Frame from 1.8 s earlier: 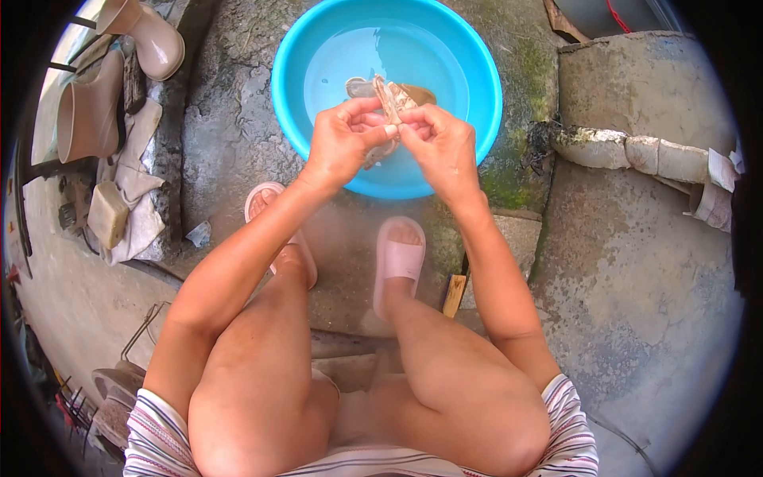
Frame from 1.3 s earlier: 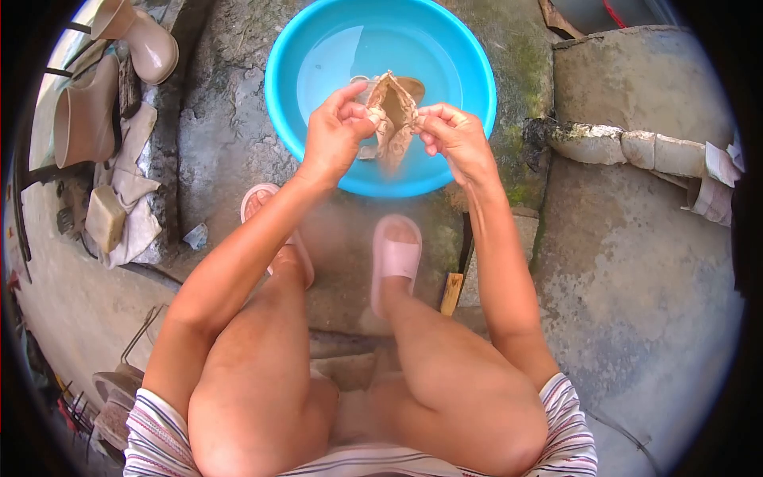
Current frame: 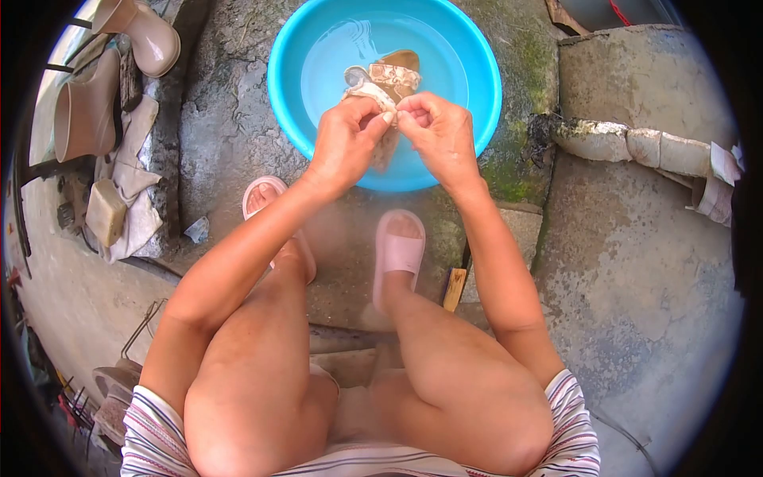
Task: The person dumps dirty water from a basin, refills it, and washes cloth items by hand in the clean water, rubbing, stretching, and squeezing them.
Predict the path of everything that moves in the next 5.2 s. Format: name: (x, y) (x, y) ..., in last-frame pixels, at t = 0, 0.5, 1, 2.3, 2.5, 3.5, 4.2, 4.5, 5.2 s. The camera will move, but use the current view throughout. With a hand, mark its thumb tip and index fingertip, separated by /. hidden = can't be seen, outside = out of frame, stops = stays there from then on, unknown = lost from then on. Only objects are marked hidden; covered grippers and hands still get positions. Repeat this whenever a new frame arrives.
pale beige sheer sock: (377, 116) (368, 113) (370, 116) (347, 110) (355, 108) (361, 111) (353, 110) (348, 103) (374, 91)
left hand: (388, 116)/(389, 121) (344, 91)/(358, 90) (342, 92)/(353, 93) (326, 79)/(336, 87) (341, 81)/(352, 93) (344, 85)/(354, 100) (325, 83)/(341, 85) (329, 86)/(343, 91) (375, 151)/(378, 133)
right hand: (403, 112)/(403, 109) (543, 123)/(538, 112) (528, 131)/(520, 126) (385, 103)/(389, 95) (371, 106)/(373, 94) (380, 116)/(379, 111) (428, 101)/(427, 107) (401, 117)/(406, 117) (424, 76)/(408, 72)

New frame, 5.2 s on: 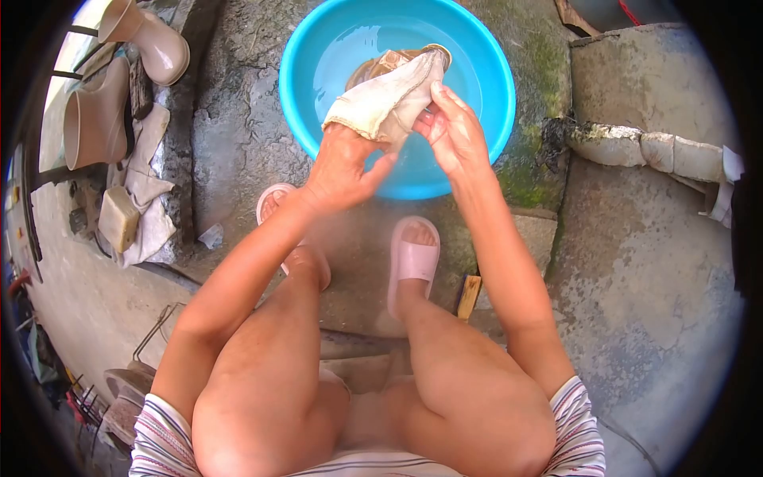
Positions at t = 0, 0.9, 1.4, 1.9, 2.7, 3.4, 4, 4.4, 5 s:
pale beige sheer sock: (386, 99) (398, 106) (379, 106) (371, 111) (356, 127) (350, 134) (368, 136) (357, 121) (352, 114)
left hand: (388, 160)/(391, 142) (377, 118)/(375, 88) (387, 128)/(393, 103) (361, 120)/(369, 96) (348, 107)/(360, 108) (355, 119)/(360, 115) (348, 127)/(353, 121) (330, 113)/(333, 105) (324, 117)/(325, 105)
right hand: (436, 83)/(420, 78) (427, 117)/(434, 85) (393, 125)/(394, 114) (461, 118)/(462, 115) (420, 100)/(422, 100) (374, 145)/(372, 142) (386, 125)/(388, 116) (415, 133)/(417, 133) (404, 109)/(395, 112)

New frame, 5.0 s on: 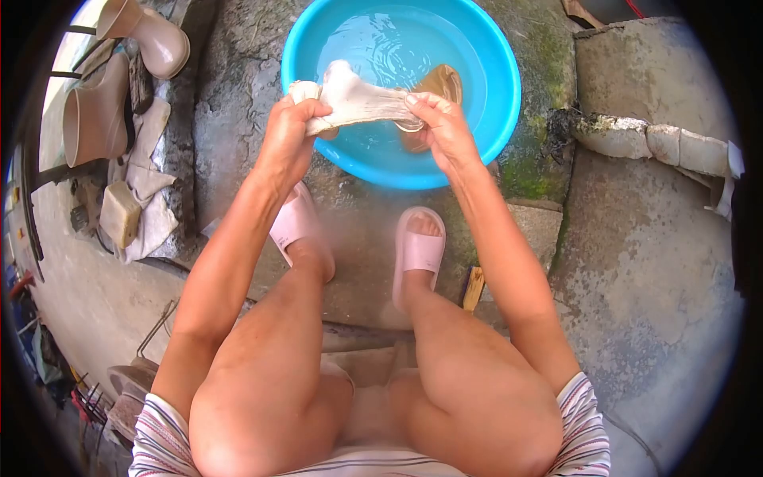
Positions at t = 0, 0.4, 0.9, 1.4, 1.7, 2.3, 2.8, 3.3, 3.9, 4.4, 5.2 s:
pale beige sheer sock: (356, 103) (376, 100) (392, 111) (388, 116) (393, 133) (401, 124) (376, 128) (363, 117) (354, 98) (381, 111) (393, 99)
left hand: (328, 105)/(329, 93) (340, 114)/(344, 94) (372, 132)/(368, 94) (389, 97)/(339, 76) (393, 109)/(382, 100) (407, 122)/(391, 104) (394, 118)/(387, 109) (368, 99)/(371, 104) (352, 74)/(355, 78) (392, 105)/(384, 98) (333, 75)/(330, 68)
right hand: (410, 98)/(400, 100) (444, 87)/(428, 77) (442, 82)/(434, 75) (426, 95)/(414, 77) (406, 96)/(400, 91) (423, 82)/(417, 85) (400, 100)/(401, 95) (557, 106)/(559, 117) (459, 113)/(465, 97) (411, 83)/(403, 90) (461, 118)/(451, 94)

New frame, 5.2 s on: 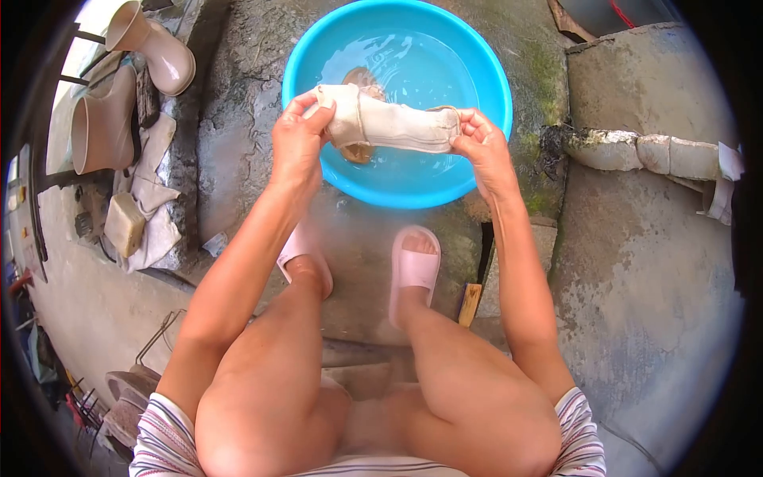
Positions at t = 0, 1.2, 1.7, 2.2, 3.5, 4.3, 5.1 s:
pale beige sheer sock: (386, 123) (355, 140) (346, 137) (357, 124) (402, 113) (428, 145) (367, 116)
left hand: (330, 100)/(328, 93) (374, 128)/(358, 104) (318, 96)/(324, 88) (297, 80)/(325, 76) (341, 136)/(343, 123) (349, 118)/(353, 119) (328, 61)/(367, 75)
right hand: (451, 140)/(441, 117) (404, 107)/(403, 109) (424, 150)/(435, 142) (393, 99)/(375, 100) (450, 107)/(458, 102) (494, 93)/(484, 85) (377, 90)/(384, 97)

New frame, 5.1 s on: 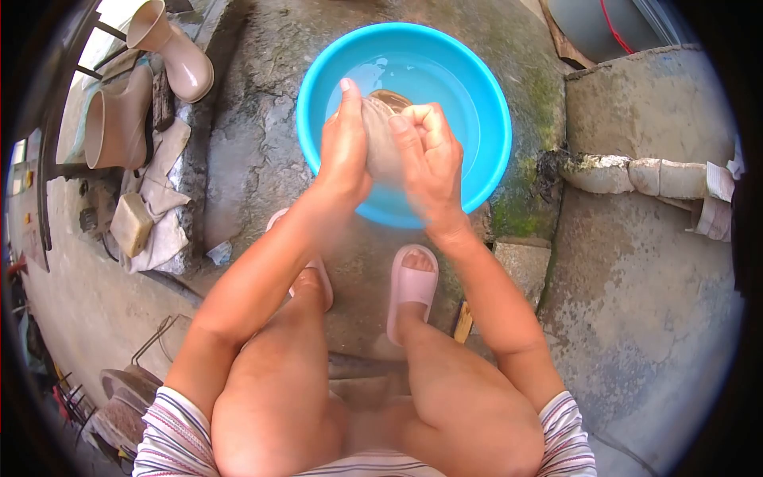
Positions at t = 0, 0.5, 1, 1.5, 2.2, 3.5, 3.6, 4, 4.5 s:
pale beige sheer sock: (383, 141) (419, 155) (410, 183) (425, 164) (410, 152) (386, 190) (387, 184) (404, 170) (393, 147)
left hand: (350, 87)/(384, 102) (408, 136)/(419, 151) (419, 145)/(426, 151) (411, 135)/(412, 117) (418, 149)/(413, 140) (397, 136)/(409, 147) (396, 137)/(409, 148) (386, 124)/(417, 140) (385, 124)/(400, 124)
right hand: (394, 118)/(400, 124) (418, 115)/(422, 107) (428, 104)/(431, 102) (450, 136)/(458, 126) (428, 143)/(421, 135) (378, 130)/(382, 151) (386, 139)/(390, 157) (419, 116)/(424, 127) (422, 136)/(416, 137)

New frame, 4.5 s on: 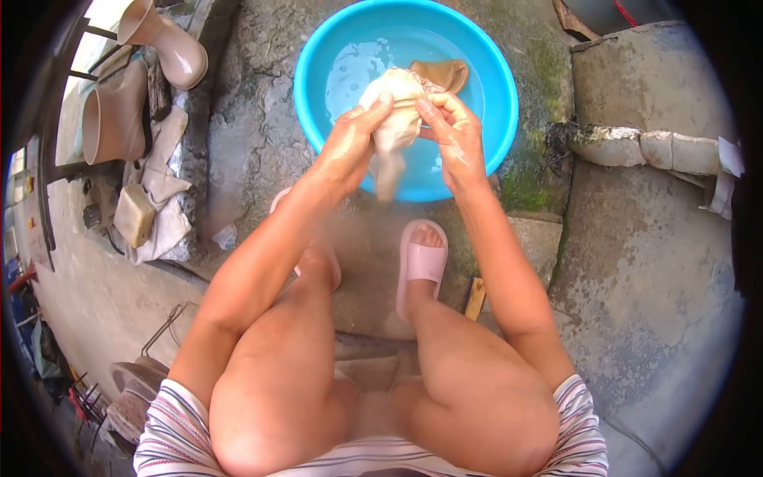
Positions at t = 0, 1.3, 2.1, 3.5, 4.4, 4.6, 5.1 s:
pale beige sheer sock: (393, 117) (402, 139) (385, 144) (402, 138) (382, 69) (386, 118) (368, 113)
left hand: (382, 92)/(399, 93) (384, 96)/(388, 104) (330, 87)/(317, 86) (388, 117)/(418, 124) (332, 48)/(333, 58) (309, 67)/(311, 76) (339, 73)/(382, 90)
right hand: (422, 103)/(416, 105) (396, 116)/(400, 104) (391, 144)/(400, 103) (400, 111)/(397, 104) (403, 34)/(395, 35) (380, 119)/(386, 97) (365, 100)/(365, 90)

